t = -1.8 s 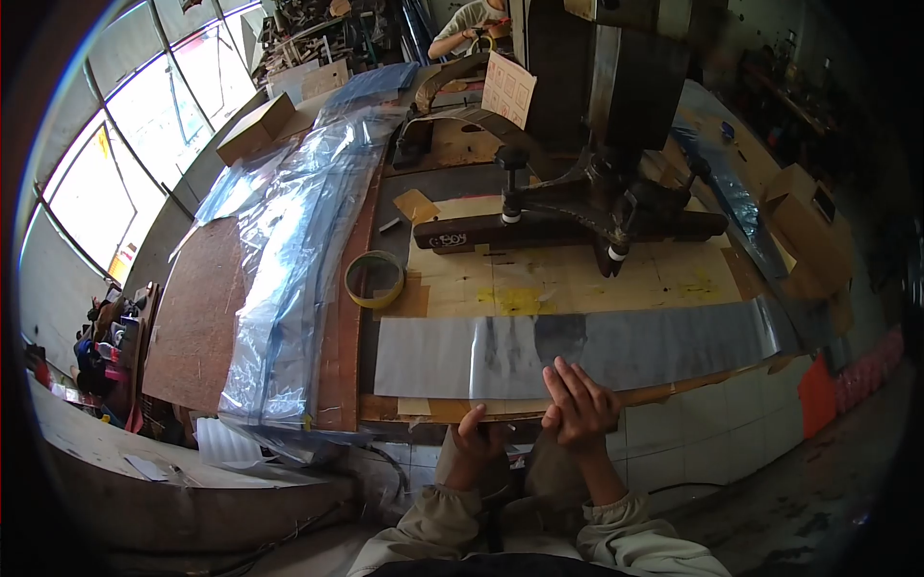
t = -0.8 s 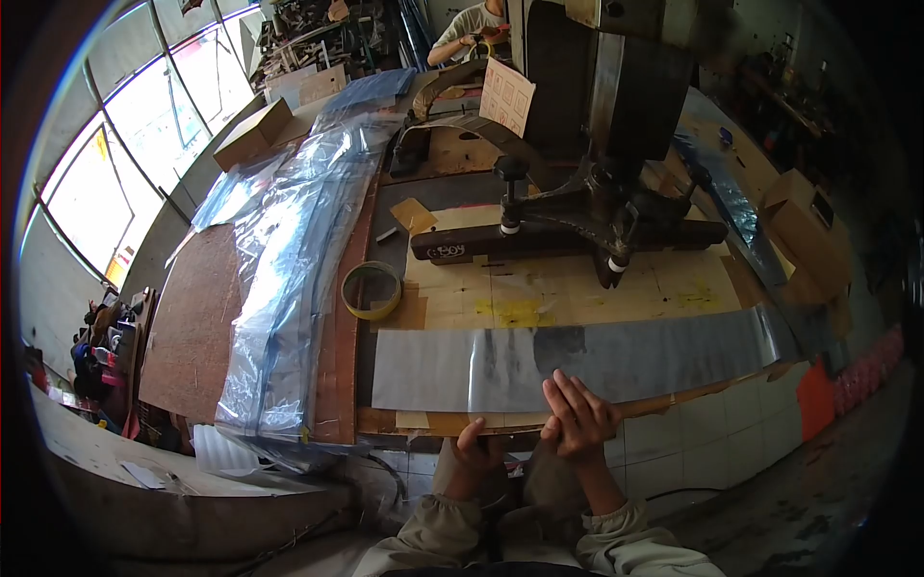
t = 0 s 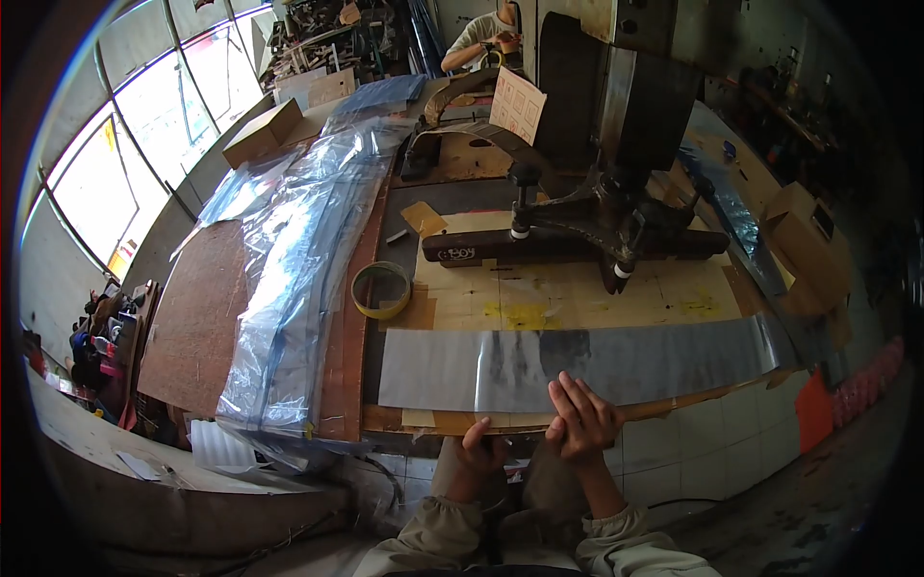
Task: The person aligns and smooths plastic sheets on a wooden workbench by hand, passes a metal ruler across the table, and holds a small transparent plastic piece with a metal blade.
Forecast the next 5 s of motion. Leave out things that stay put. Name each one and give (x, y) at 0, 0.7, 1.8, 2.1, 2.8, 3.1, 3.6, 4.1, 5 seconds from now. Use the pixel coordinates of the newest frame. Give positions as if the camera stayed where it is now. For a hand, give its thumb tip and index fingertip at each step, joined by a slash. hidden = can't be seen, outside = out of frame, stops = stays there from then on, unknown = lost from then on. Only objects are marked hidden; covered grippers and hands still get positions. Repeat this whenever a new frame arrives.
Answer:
small transparent plastic piece: hidden hidden (545, 327) (556, 315) (538, 475) (544, 412) (532, 392) (535, 340) (565, 273)
left hand: (499, 433)/(480, 422) (500, 434)/(483, 418) (496, 432)/(481, 416) (497, 432)/(482, 417) (509, 446)/(535, 451) (529, 454)/(533, 464) (507, 452)/(506, 441) (495, 323)/(514, 319) (512, 230)/(527, 245)
right hand: (561, 415)/(555, 386) (548, 425)/(556, 386) (586, 379)/(590, 353) (606, 359)/(610, 334) (568, 523)/(567, 500) (582, 371)/(594, 338) (566, 339)/(562, 316) (618, 306)/(617, 269) (659, 244)/(667, 220)

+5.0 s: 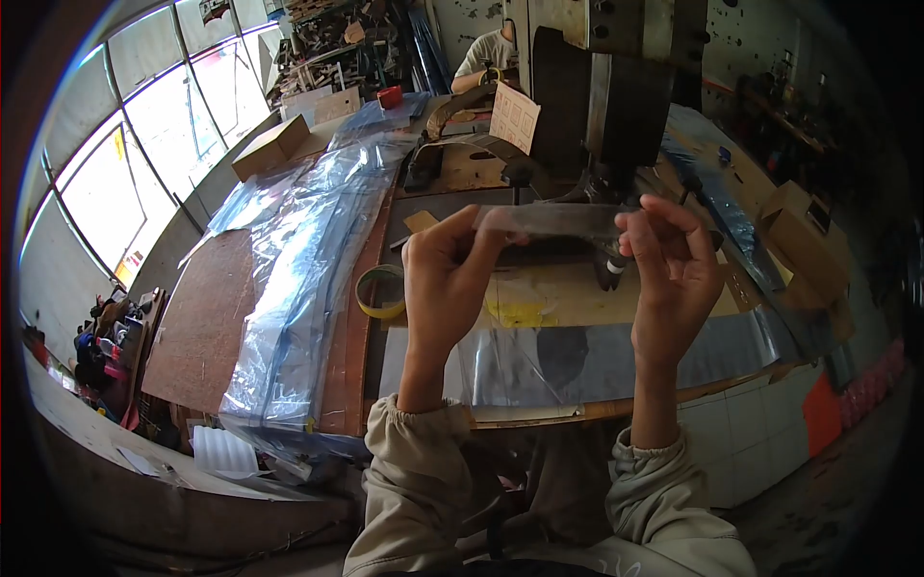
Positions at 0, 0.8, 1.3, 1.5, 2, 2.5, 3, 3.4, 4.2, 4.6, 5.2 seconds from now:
small transparent plastic piece: (549, 252) (554, 243) (552, 275) (560, 290) (586, 333) (584, 329) (589, 345) (543, 354) (542, 358) (551, 350) (542, 341)
long metal ruler: hidden hidden hidden hidden hidden hidden hidden hidden (767, 363) (587, 401) (592, 470)
left hand: (499, 214)/(514, 230) (499, 223)/(523, 219) (508, 258)/(534, 266) (511, 285)/(541, 280) (564, 331)/(573, 295) (562, 330)/(567, 281) (532, 314)/(551, 294) (484, 332)/(493, 306) (489, 336)/(503, 302) (504, 333)/(521, 296) (490, 335)/(507, 300)
right hand: (635, 220)/(641, 199) (643, 209)/(625, 199) (632, 245)/(622, 246) (636, 254)/(626, 255) (657, 299)/(652, 300) (656, 304)/(653, 300) (661, 313)/(657, 308) (754, 288)/(758, 275) (776, 400)/(755, 396) (616, 500)/(629, 476) (603, 525)/(607, 506)

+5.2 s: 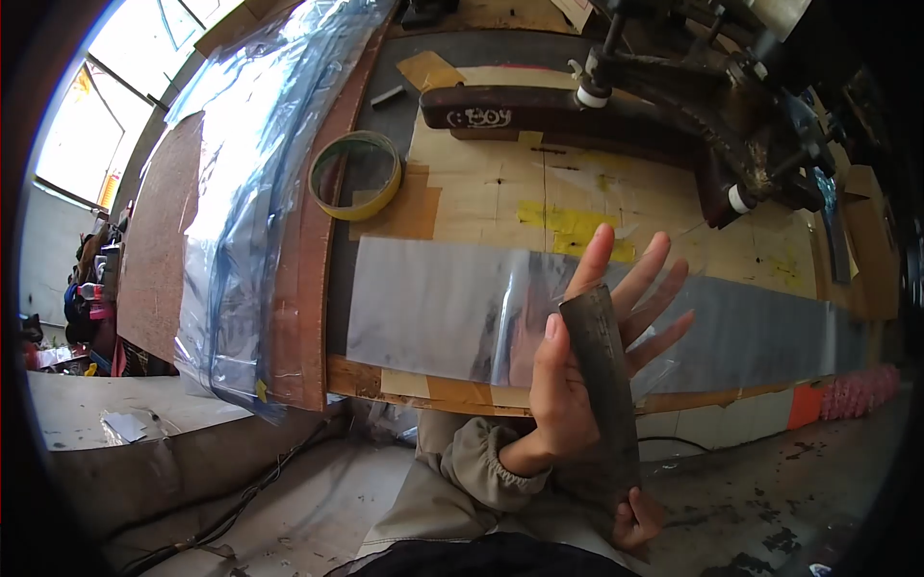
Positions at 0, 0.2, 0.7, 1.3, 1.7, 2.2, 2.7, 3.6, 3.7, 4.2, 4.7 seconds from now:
small transparent plastic piece: (638, 332) (634, 328) (635, 316) (641, 307) (650, 308) (617, 324) (609, 322) (603, 333) (601, 336) (588, 349) (587, 349)
long metal ruler: (618, 440) (622, 447) (615, 442) (599, 449) (600, 442) (610, 430) (614, 422) (602, 432) (603, 433) (624, 428) (607, 427)
left hand: (547, 310)/(575, 221) (533, 315)/(575, 225) (538, 321)/(559, 224) (545, 315)/(543, 228) (549, 319)/(543, 228) (580, 332)/(561, 214) (570, 323)/(597, 234) (558, 342)/(585, 244) unknown
right hand: (615, 511)/(626, 491) (617, 508)/(629, 490) (619, 505)/(631, 488) (618, 500)/(627, 488) (619, 500)/(629, 486) (629, 503)/(642, 484) (626, 500)/(640, 482) (620, 499)/(634, 486) (621, 499)/(633, 487) (633, 502)/(646, 486) (625, 502)/(637, 488)

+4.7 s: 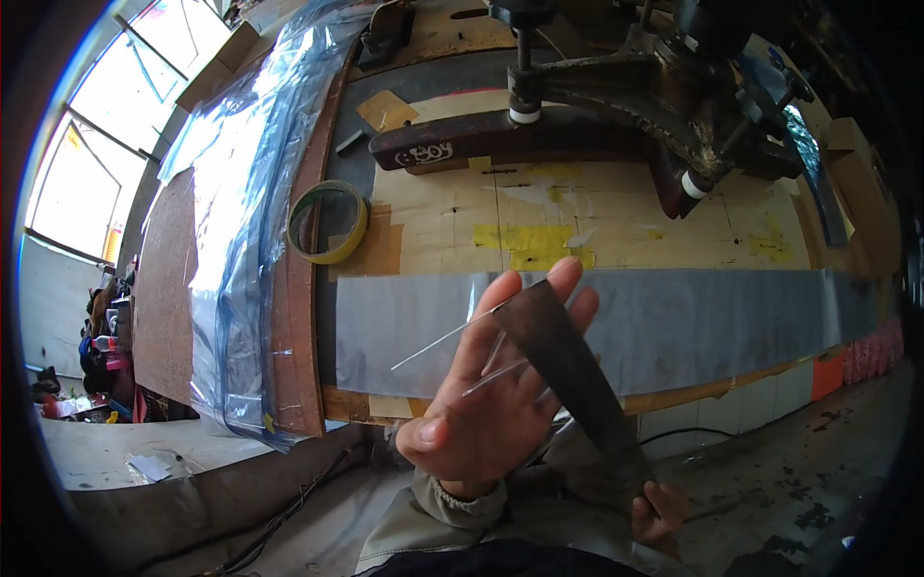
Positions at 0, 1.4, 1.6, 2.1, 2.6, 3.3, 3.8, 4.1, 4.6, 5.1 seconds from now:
small transparent plastic piece: (513, 364) (481, 389) (396, 403) hidden (144, 66) outside (295, 9) outside outside outside
long metal ruler: (609, 430) (599, 425) (597, 410) (354, 449) (264, 209) (255, 197) stops
left hand: (433, 431)/(492, 262) (426, 446)/(477, 282) (336, 411)/(369, 332) unknown
right hand: (627, 503)/(638, 488) (625, 500)/(635, 480) (628, 503)/(639, 473) (363, 358)/(336, 272) (267, 148)/(275, 123) outside (310, 3)/outside outside outside outside

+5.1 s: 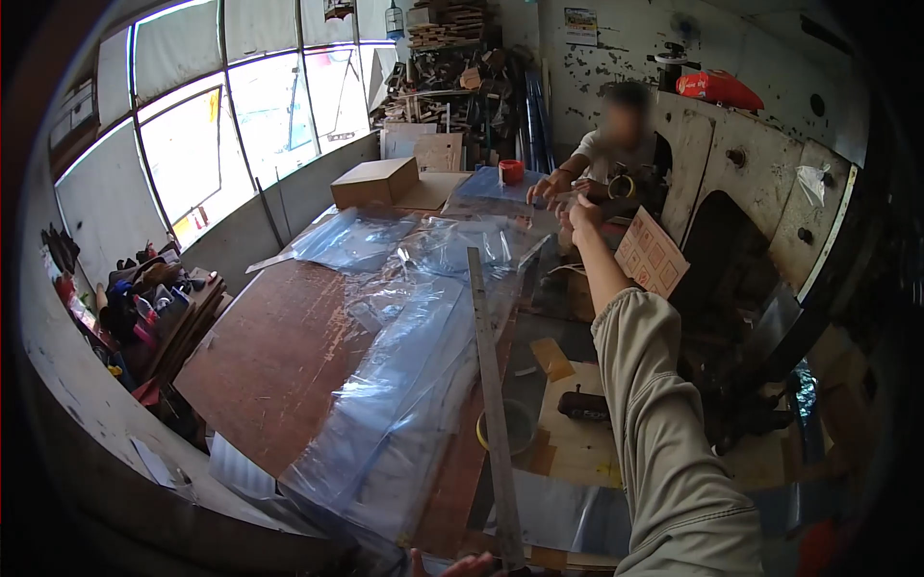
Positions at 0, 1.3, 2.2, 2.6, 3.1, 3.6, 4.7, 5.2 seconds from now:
long metal ruler: (491, 382) (502, 383) (534, 246) (522, 249) (490, 258) (543, 217) hidden hidden
stack of long grayish plastic sheets: (621, 519) (621, 519) (621, 519) (621, 519) (621, 519) (621, 519) (654, 512) (655, 533)
left hand: outside/(503, 573) (367, 293)/(354, 271) (455, 508)/(454, 497) (455, 508)/(455, 496) (453, 506)/(456, 496) (453, 506)/(456, 498) (542, 491)/(544, 459) (610, 527)/(611, 497)
right hand: (573, 205)/(575, 192) (483, 307)/(496, 301) (565, 192)/(574, 182) (557, 202)/(563, 197) (539, 209)/(538, 203) (520, 216)/(521, 216) (742, 530)/(762, 502) (666, 539)/(688, 509)

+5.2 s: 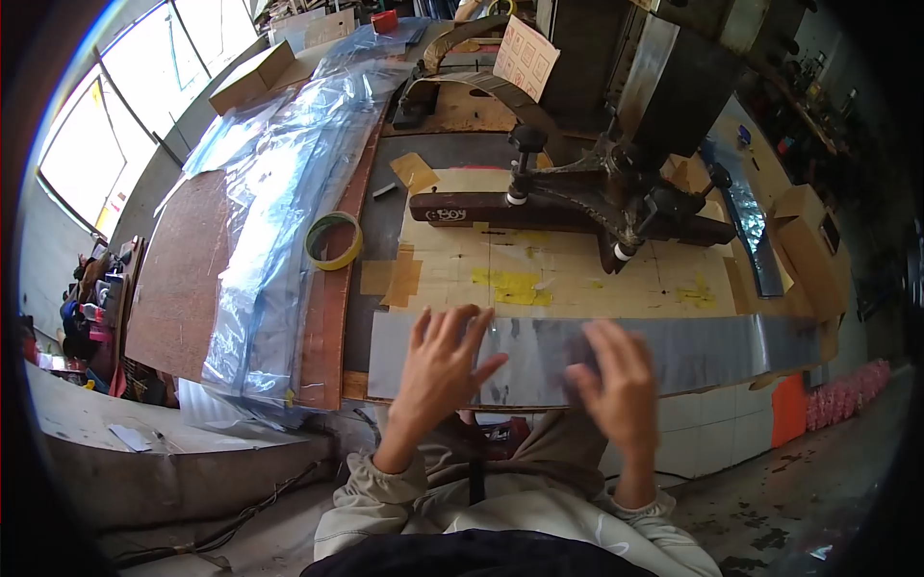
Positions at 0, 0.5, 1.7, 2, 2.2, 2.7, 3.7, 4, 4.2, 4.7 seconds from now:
small transparent plastic piece: hidden hidden (523, 416) (523, 418) (517, 414) (506, 392) stops
left hand: (497, 353)/(487, 313) (491, 348)/(489, 315) (449, 443)/(493, 429) (510, 357)/(512, 325) stops
right hand: (573, 370)/(594, 329) (512, 343)/(512, 312) (535, 370)/(524, 366) (543, 365)/(533, 359) (536, 361)/(526, 349) (527, 361)/(518, 341) stops

